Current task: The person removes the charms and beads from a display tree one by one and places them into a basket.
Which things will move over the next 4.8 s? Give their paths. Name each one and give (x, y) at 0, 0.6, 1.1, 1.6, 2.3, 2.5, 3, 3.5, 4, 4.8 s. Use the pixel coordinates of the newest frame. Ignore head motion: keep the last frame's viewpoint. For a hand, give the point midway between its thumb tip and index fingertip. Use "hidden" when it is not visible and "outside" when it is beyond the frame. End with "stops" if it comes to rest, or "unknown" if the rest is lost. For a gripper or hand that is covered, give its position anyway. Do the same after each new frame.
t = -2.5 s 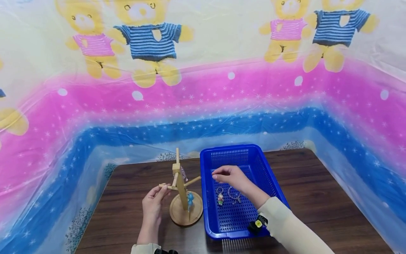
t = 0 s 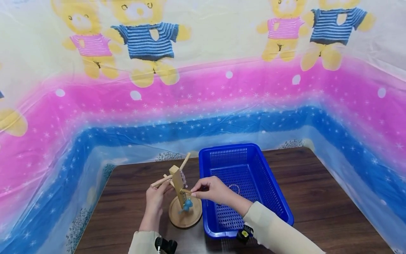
left hand: (168, 176) (173, 175) (176, 174) (177, 175) (162, 168) (157, 166) stops
right hand: (189, 191) (183, 197) (178, 198) (177, 198) (177, 198) (177, 198) (176, 198) (184, 190) (184, 193) (182, 190)

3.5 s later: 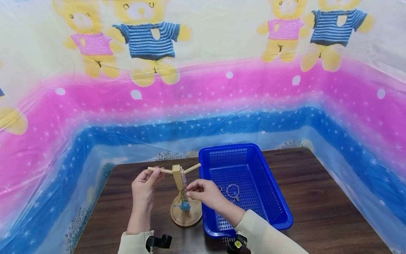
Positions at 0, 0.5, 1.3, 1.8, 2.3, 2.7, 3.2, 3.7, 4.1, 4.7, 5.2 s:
blue charm keychain: (185, 202) (185, 202) (185, 202) (184, 202) (183, 204) (182, 204) (181, 206) (181, 208) (181, 210) stops
right hand: (184, 189) (184, 192) (182, 189) (181, 190) (181, 191) (181, 192) (180, 194) (180, 196) stops

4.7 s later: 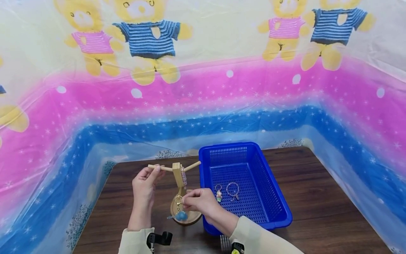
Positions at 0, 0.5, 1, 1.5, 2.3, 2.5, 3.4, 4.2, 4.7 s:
blue charm keychain: (180, 210) (181, 210) (185, 206) (192, 201) (208, 186) (212, 181) (222, 171) (226, 177) (225, 182)
right hand: (180, 197) (180, 196) (184, 192) (191, 185) (206, 170) (210, 166) (219, 159) (223, 169) (223, 179)

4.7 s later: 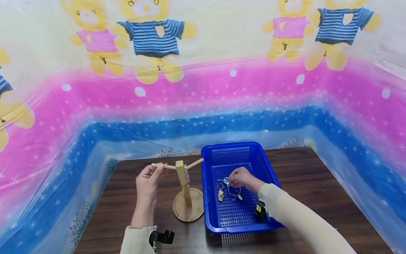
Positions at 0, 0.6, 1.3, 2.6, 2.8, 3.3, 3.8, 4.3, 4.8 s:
blue charm keychain: (227, 181) (226, 185) (226, 187) stops
right hand: (225, 178) (223, 183) (223, 189) (225, 193) (225, 193) (225, 192) (226, 177) (214, 161) (202, 158)

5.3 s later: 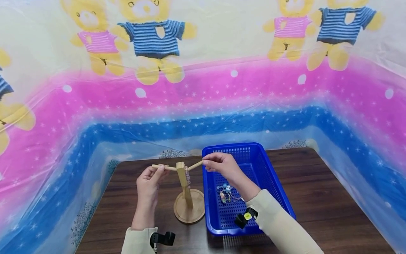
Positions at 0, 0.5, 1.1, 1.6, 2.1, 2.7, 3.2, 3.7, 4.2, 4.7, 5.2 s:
left hand: (162, 164) (162, 162) (163, 160) (165, 156) (169, 152) (177, 147) (182, 146) (181, 146) (165, 151) (165, 169) (170, 171)
right hand: (200, 159) (199, 160) (199, 163) (197, 167) (193, 171) (186, 176) (181, 177) stops

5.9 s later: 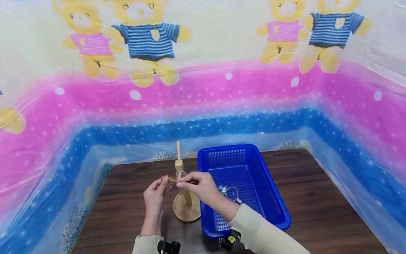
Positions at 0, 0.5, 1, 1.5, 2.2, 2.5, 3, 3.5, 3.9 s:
right hand: (176, 180) (176, 181) (187, 168) (184, 170) (182, 171) stops

